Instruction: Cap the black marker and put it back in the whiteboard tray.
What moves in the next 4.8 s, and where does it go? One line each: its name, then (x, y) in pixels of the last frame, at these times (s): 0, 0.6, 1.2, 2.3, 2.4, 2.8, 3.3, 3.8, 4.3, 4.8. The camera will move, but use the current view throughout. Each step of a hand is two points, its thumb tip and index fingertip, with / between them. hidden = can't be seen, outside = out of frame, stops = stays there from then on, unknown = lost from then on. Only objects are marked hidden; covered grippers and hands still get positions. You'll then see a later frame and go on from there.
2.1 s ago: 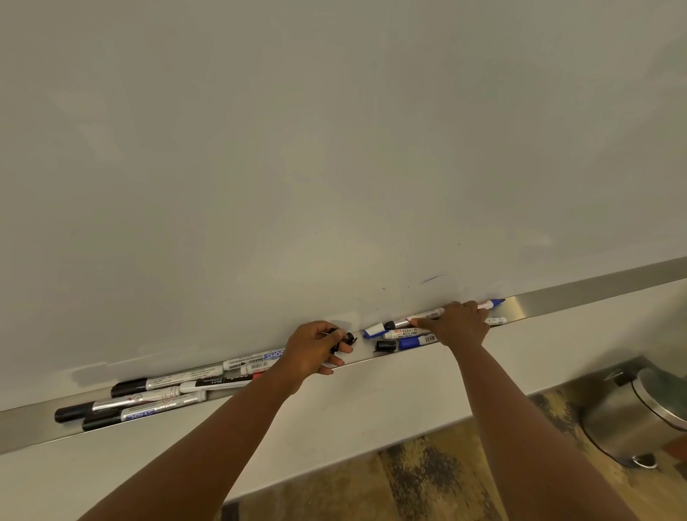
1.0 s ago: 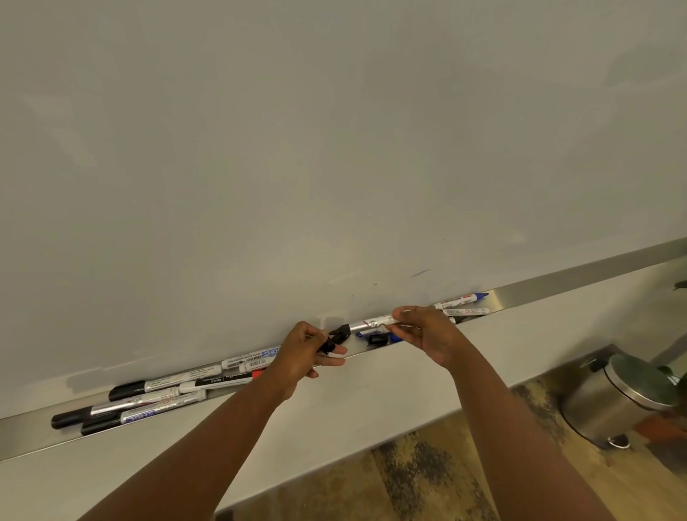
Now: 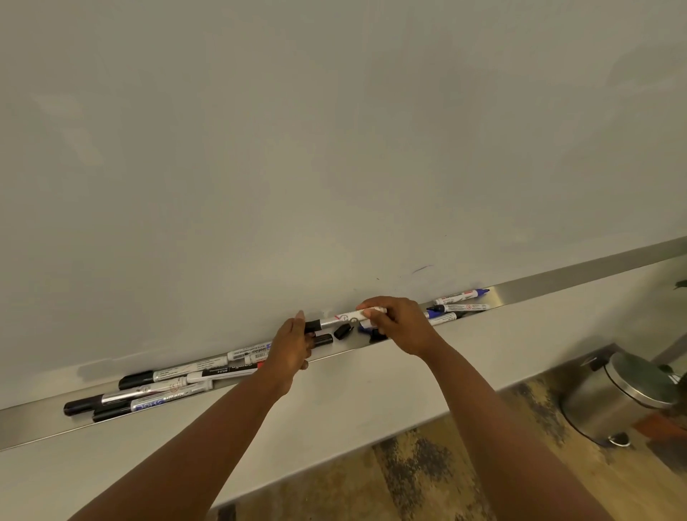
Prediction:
white marker with black cap and red print: (346, 318) (360, 320) (357, 342) (368, 335) stops
white marker with black cap: (462, 308) (462, 308) (462, 308) (456, 305) (457, 303) (461, 290) (431, 292) (413, 304) (406, 295) (433, 294)
black marker cap: (311, 327) (331, 330) hidden hidden hidden hidden hidden hidden hidden hidden
black marker cap: (343, 331) (343, 331) (343, 331) (344, 328) (345, 328) (349, 324) (358, 318) (360, 319) (355, 311) (394, 311)
left hand: (300, 310)/(313, 329) (325, 321)/(326, 336) (334, 345)/(339, 332) (345, 325)/(332, 330) (346, 326)/(332, 330) (349, 322)/(340, 321) (358, 315)/(354, 308) (360, 318)/(357, 313) (350, 315)/(353, 306) (335, 319)/(336, 313)
right hand: (365, 309)/(358, 314) (376, 306)/(378, 321) (364, 336)/(363, 330) (472, 308)/(460, 297) (471, 308)/(460, 298) (472, 300)/(461, 292) (427, 308)/(414, 299) (408, 317)/(394, 304) (389, 307)/(380, 301) (428, 301)/(423, 299)

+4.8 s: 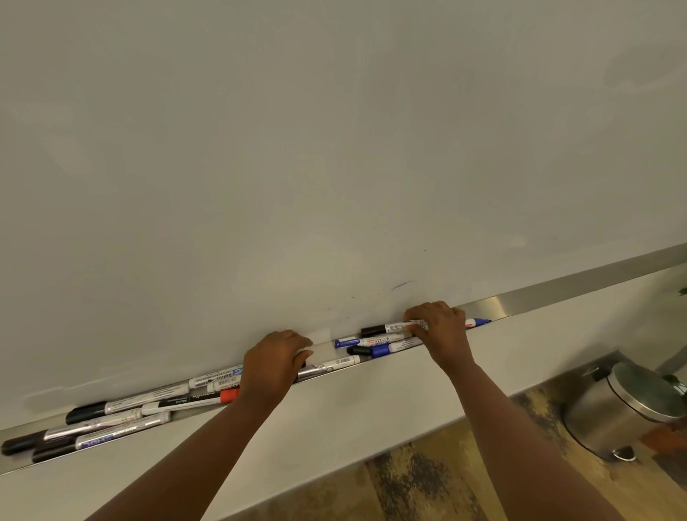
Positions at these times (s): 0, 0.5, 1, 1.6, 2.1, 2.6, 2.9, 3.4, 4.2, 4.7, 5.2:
white marker with black cap and blue logo: (406, 344) (406, 344) (419, 340) (422, 335) (413, 327) (413, 323) (447, 303) (460, 302) (451, 304) (394, 329) (383, 330)
black marker cap: (360, 350) (360, 350) (360, 350) (360, 350) (360, 350) (360, 350) (360, 350) (369, 351) (352, 336) (346, 331) (330, 331)
left hand: (307, 341)/(310, 333) (291, 359)/(288, 362) (299, 357)/(297, 359) (297, 353)/(301, 359) (305, 340)/(312, 329) (323, 347)/(330, 337) (356, 344)/(357, 338) (360, 343)/(361, 334) (352, 350)/(352, 334) (348, 332)/(350, 323) (329, 337)/(341, 325)
right hand: (410, 319)/(405, 317) (444, 314)/(440, 313) (445, 331)/(434, 327) (441, 335)/(432, 329) (432, 334)/(426, 321) (435, 330)/(428, 319) (469, 308)/(465, 301) (483, 304)/(478, 298) (464, 277)/(453, 283) (389, 326)/(375, 312) (381, 324)/(371, 309)

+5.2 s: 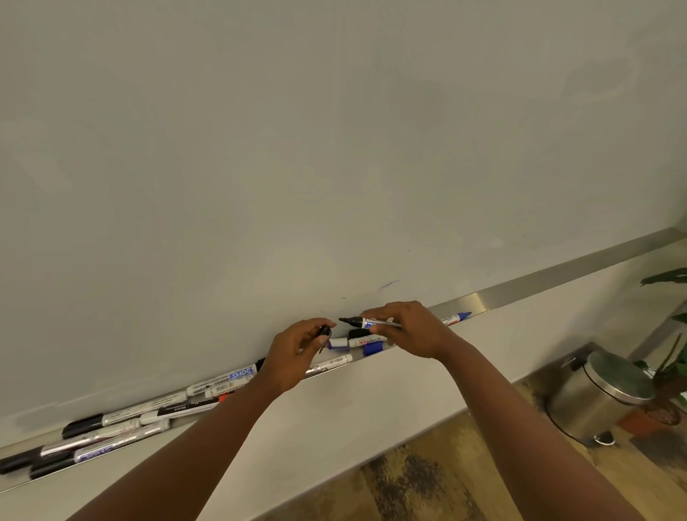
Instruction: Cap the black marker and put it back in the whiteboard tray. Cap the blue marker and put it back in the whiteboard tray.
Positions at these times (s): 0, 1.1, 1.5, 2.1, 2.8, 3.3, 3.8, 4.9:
white marker with black cap and blue logo: (375, 323) (309, 351) (302, 345) (428, 303) (444, 304) (470, 303) stops
marker with blue cap: (368, 341) (368, 341) (368, 341) (368, 341) (368, 341) (395, 323) (387, 326) (441, 292)
black marker cap: (323, 331) (297, 340) (291, 336) (404, 303) (417, 314) hidden hidden hidden
white and blue marker cap: (338, 344) (338, 344) (338, 344) (338, 344) (336, 342) (336, 344) (333, 346) (324, 356)
left hand: (323, 337)/(334, 325) (292, 334)/(285, 344) (291, 335)/(281, 335) (318, 348)/(317, 345) (335, 340)/(336, 333) (332, 345)/(332, 336) (334, 346)/(327, 338) (386, 339)/(376, 339)
right hand: (372, 322)/(361, 308) (318, 340)/(312, 327) (314, 337)/(310, 342) (430, 307)/(425, 299) (444, 309)/(433, 306) (398, 338)/(396, 325) (395, 328)/(389, 322) (436, 294)/(433, 286)

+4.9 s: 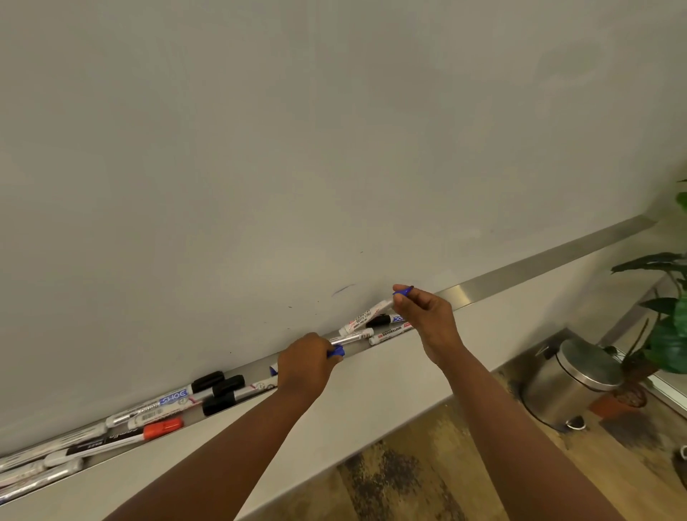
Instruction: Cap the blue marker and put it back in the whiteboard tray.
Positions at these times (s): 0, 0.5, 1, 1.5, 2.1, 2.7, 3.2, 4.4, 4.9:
marker with blue cap: (375, 312) (403, 293) (382, 313) (361, 330) (346, 342) (335, 341) (338, 338) (332, 344) (332, 344)
blue marker cap: (336, 351) (335, 356) (330, 337) (322, 335) (324, 344) (318, 338) (319, 340) (312, 348) (312, 348)
white and blue marker cap: (274, 370) (274, 370) hidden hidden hidden hidden hidden (287, 358) (293, 352)
left hand: (341, 349)/(333, 348) (331, 348)/(325, 349) (322, 340)/(327, 332) (310, 337)/(319, 327) (320, 345)/(325, 329) (310, 333)/(319, 326) (288, 345)/(290, 329) (262, 370)/(265, 360) (294, 348)/(276, 352)
right hand: (394, 298)/(392, 289) (429, 276)/(423, 283) (372, 310)/(361, 298) (357, 329)/(342, 319) (344, 338)/(337, 322) (331, 334)/(335, 343) (337, 334)/(336, 326) (401, 326)/(383, 320) (393, 318)/(384, 315)

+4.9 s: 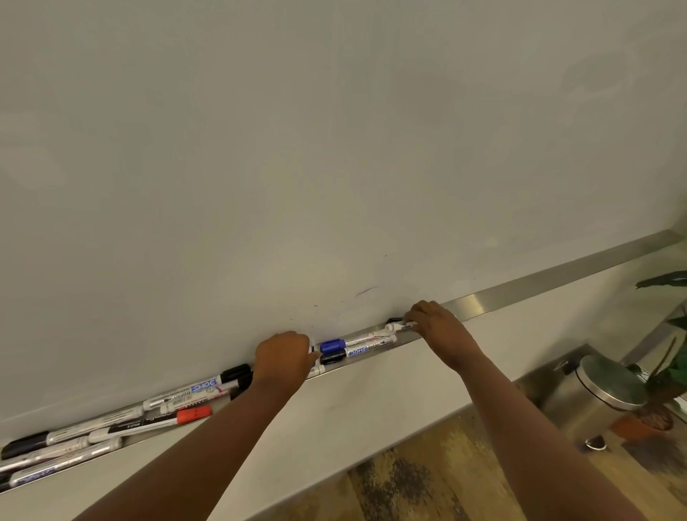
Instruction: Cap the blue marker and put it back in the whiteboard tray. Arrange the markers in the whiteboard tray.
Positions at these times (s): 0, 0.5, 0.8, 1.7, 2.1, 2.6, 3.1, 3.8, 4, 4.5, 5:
white blue-ink marker with red logo: (406, 325) (392, 298) (363, 309) (334, 329) (349, 329) (354, 337) stops
marker with red cap: (151, 424) (151, 424) (151, 424) (151, 424) (151, 424) (151, 424) (151, 424) (151, 424) (172, 425) (109, 445) (103, 451)
white marker with black cap: (74, 431) (74, 431) (74, 431) (74, 431) (74, 431) (74, 431) (74, 431) (74, 431) (74, 431) (74, 431) outside
silver marker with black cap: (41, 453) (41, 453) (41, 453) (41, 453) (41, 453) (41, 453) (41, 453) (23, 459) (13, 464) outside outside
white marker with black cap and blue logo: (52, 466) (52, 466) (52, 466) (52, 466) (52, 466) (52, 466) (52, 466) (18, 478) outside outside hidden
white and blue marker cap: (315, 350) (311, 349) (316, 339) (303, 343) (321, 334) (329, 342) stops
left hand: (316, 346)/(298, 349) (310, 344)/(299, 348) (322, 343)/(313, 335) (304, 341)/(306, 333) (281, 356)/(281, 332) (259, 366)/(274, 356) (164, 382)/(179, 369) outside outside outside outside
right hand: (413, 322)/(403, 318) (389, 298)/(389, 291) (367, 305)/(368, 290) (335, 326)/(341, 316) (363, 332)/(368, 319) (370, 332)/(373, 323) (255, 350)/(249, 352) (170, 410)/(164, 404) (119, 439)/(116, 434) (162, 428)/(161, 429) (104, 420)/(87, 406)

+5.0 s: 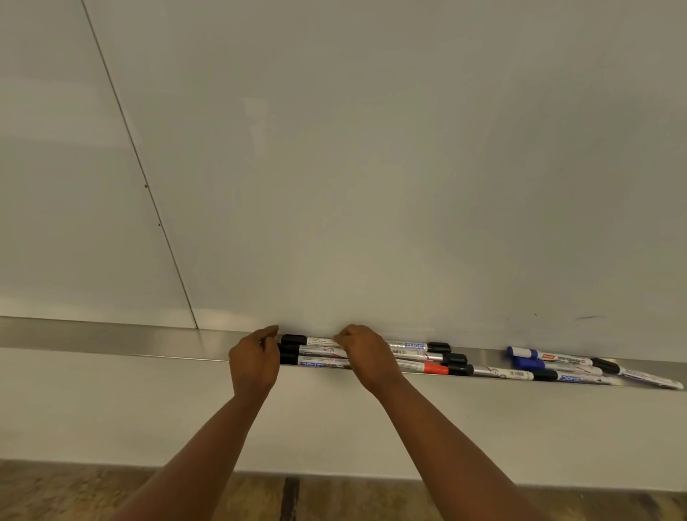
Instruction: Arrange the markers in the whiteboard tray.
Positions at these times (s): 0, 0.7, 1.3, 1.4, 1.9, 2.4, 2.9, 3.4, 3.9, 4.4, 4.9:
marker with red cap: (413, 366) (413, 366) (398, 366) (397, 366) (420, 341) (422, 358) (411, 368) stops
white marker with black cap and blue logo: (412, 346) (388, 345) (404, 349) (404, 349) (404, 349) (404, 349) (404, 349) (404, 349) (404, 349) (409, 350) (414, 350)
white marker with black cap and red print: (426, 357) (426, 357) (426, 357) (426, 357) (426, 357) (426, 357) (426, 357) (411, 358) (413, 363) (419, 344) (407, 357)
left hand: (260, 337)/(271, 327) (261, 335)/(274, 328) (272, 341)/(284, 330) (271, 340)/(283, 329) (274, 340)/(286, 330) (319, 345)/(331, 335) (364, 371)/(377, 362) (363, 367)/(374, 357) (368, 357)/(376, 350) (366, 367)/(376, 359) (370, 377)/(380, 371)
right hand: (346, 344)/(332, 329) (399, 349)/(394, 344) (409, 356)/(399, 348) (410, 356)/(395, 343) (407, 346)/(416, 333) (418, 359)/(430, 352) (431, 343)/(431, 347) (426, 347)/(416, 343) (419, 361)/(411, 349) (418, 347)/(431, 334) (426, 334)/(421, 335)

